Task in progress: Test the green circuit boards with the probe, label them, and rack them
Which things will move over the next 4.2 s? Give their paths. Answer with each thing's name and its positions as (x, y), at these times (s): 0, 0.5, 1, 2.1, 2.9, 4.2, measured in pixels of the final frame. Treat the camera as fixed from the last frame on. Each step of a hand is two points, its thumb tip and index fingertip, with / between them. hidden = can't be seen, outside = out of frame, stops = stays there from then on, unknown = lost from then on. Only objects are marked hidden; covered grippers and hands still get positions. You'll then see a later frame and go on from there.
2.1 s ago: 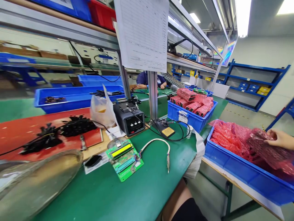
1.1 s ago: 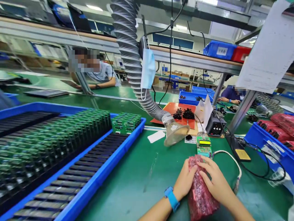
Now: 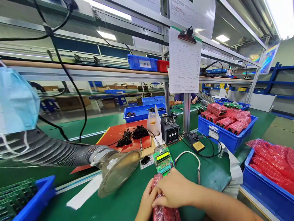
pink bubble wrap sheet: (164, 206) (162, 196) (167, 198) (168, 212) (171, 206) outside
stack of green circuit boards: hidden hidden hidden (173, 203) (159, 209) (158, 218)
left hand: (159, 182)/(160, 178) (161, 180)/(162, 177) (163, 178)/(162, 175) (161, 179)/(162, 177) (152, 199)/(147, 191) (157, 217)/(152, 204)
right hand: (151, 208)/(160, 195) (150, 205)/(163, 190) (158, 200)/(165, 196) (163, 192)/(175, 194) (178, 173)/(182, 189) outside/(172, 202)

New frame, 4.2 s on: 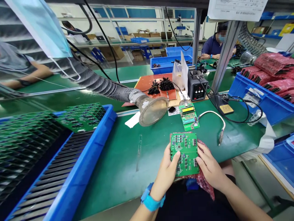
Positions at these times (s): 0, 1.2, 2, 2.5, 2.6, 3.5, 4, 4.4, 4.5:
pink bubble wrap sheet: (202, 178) (208, 156) (210, 148) (190, 150) (190, 154) (231, 180) (221, 142) (215, 160) (217, 162)
stack of green circuit boards: (184, 155) (170, 144) (165, 142) stops
stack of green circuit boards: hidden hidden (204, 161) (217, 149) (220, 149) (207, 157) (200, 171) (193, 162) (192, 161)
left hand: (180, 150)/(175, 140) (172, 147)/(163, 134) (196, 151)/(197, 155) (152, 155)/(140, 156) (160, 159)/(150, 156) (198, 151)/(201, 150) (187, 163)/(189, 170) (185, 156)/(191, 158) (185, 154)/(192, 157)
right hand: (197, 158)/(193, 144) (215, 151)/(221, 156) (205, 157)/(212, 149) (226, 152)/(226, 139) (230, 153)/(228, 137) (213, 154)/(208, 145) (220, 145)/(213, 143) (217, 152)/(214, 155) (218, 153)/(217, 157)

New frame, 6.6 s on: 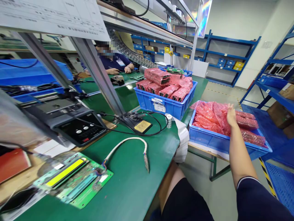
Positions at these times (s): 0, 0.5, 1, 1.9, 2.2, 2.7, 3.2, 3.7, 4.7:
pink bubble wrap sheet: (220, 115) (207, 119) stops
right hand: (232, 104)/(226, 106) (138, 184)/(130, 176) (128, 198)/(135, 184) outside/(131, 202) outside/(129, 205) outside/(122, 220) outside outside (90, 202)/(95, 194)

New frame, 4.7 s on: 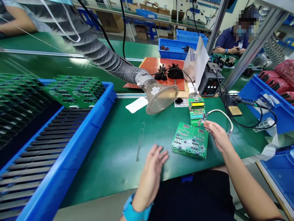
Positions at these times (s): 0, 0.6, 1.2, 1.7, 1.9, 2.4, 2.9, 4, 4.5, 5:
test probe with white cable: (229, 133) (229, 133) (229, 133) (228, 133) (231, 132) (224, 127) stops
stack of green circuit boards: (190, 142) (199, 147) (206, 138) (206, 144) (210, 147) stops
green circuit board: (190, 139) (200, 145) (206, 137) (205, 143) (210, 146) stops
left hand: (158, 150)/(157, 144) (180, 155)/(184, 158) unknown
right hand: (209, 124)/(206, 122) (222, 140)/(221, 134) (216, 145)/(215, 133) (223, 136)/(227, 137) (226, 135)/(228, 135) (223, 126)/(224, 122) (219, 130)/(221, 120) (222, 130)/(222, 122) stops

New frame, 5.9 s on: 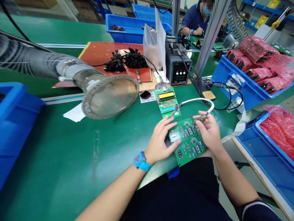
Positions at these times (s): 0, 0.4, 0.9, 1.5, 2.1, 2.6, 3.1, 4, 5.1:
test probe with white cable: (203, 117) (206, 132) (203, 135) (205, 135) (205, 135) (204, 135) (205, 135) (207, 125) (209, 124)
green circuit board: (187, 142) (187, 142) (187, 142) (187, 142) (187, 142) (187, 142) (186, 143) (151, 135) (146, 139)
green circuit board: hidden hidden hidden hidden hidden hidden hidden (186, 141) (185, 130)
left hand: (180, 141)/(179, 125) (180, 138)/(177, 122) (179, 138)/(177, 122) (178, 137)/(177, 123) (178, 137)/(176, 122) (178, 136)/(175, 124) (178, 136)/(176, 124) (145, 122)/(145, 113) (206, 167)/(196, 119)
right hand: (198, 123)/(199, 114) (203, 137)/(203, 127) (200, 140)/(199, 132) (200, 140)/(200, 133) (200, 140)/(200, 133) (200, 140)/(200, 132) (200, 140)/(200, 132) (208, 125)/(208, 119) (208, 125)/(208, 119)

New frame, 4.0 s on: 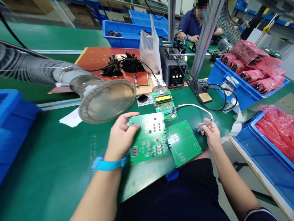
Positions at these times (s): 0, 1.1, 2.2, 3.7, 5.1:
test probe with white cable: (204, 126) (205, 125) (194, 117) stops
green circuit board: (148, 138) (143, 142) stops
green circuit board: (183, 142) (181, 132) (183, 142) stops
left hand: (141, 125)/(142, 116) (201, 167)/(191, 121) (186, 162)/(193, 149) (186, 161)/(191, 151) (187, 161)/(190, 152)
right hand: (204, 126)/(205, 120) (204, 126)/(205, 121) (190, 122)/(191, 111) (189, 122)/(190, 114) (190, 122)/(191, 111)

